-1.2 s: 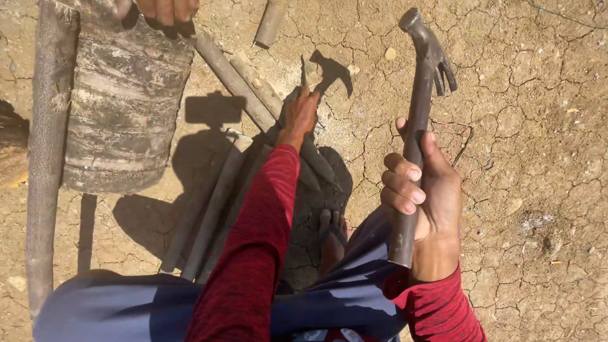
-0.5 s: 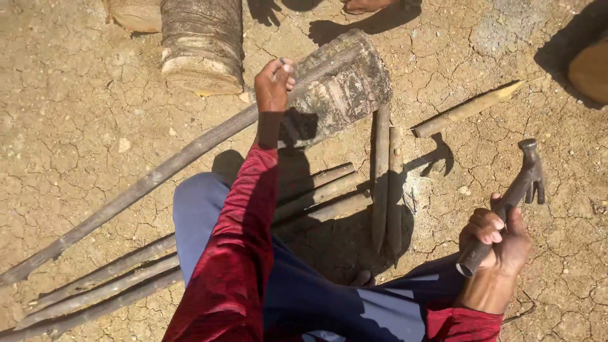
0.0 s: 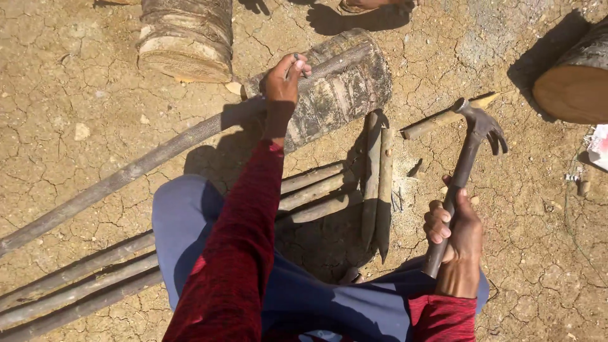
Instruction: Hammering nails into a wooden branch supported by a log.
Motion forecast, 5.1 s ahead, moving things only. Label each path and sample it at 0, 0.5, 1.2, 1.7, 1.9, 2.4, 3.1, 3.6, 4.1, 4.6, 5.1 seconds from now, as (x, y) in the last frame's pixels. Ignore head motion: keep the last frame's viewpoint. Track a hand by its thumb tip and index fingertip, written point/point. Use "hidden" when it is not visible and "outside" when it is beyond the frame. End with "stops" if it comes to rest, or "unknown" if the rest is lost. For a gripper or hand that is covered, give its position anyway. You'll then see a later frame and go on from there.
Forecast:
metal claw hammer: (462, 171) (363, 136) (331, 90) (325, 89) (330, 95) (328, 104) (404, 45) (426, 118) (380, 159) (387, 129) (320, 82)
small metal nail: (296, 58) (297, 62) (315, 71) (299, 83) (292, 89) stops
left hand: (301, 62)/(305, 57) (302, 63)/(307, 61) (315, 77)/(317, 70) (308, 71)/(310, 64) (279, 78)/(250, 47) (218, 150)/(215, 139) (214, 152)/(214, 139) (212, 153)/(213, 150) (214, 154)/(214, 154) (209, 153)/(210, 143) (207, 154)/(209, 145)
right hand: (466, 190)/(445, 177) (362, 170)/(368, 148) (327, 133)/(345, 105) (328, 129)/(345, 104) (330, 138)/(348, 114) (328, 144)/(344, 120) (330, 120)/(378, 78) (324, 127)/(372, 77) (317, 140)/(377, 82) (337, 122)/(388, 81) (326, 140)/(344, 102)

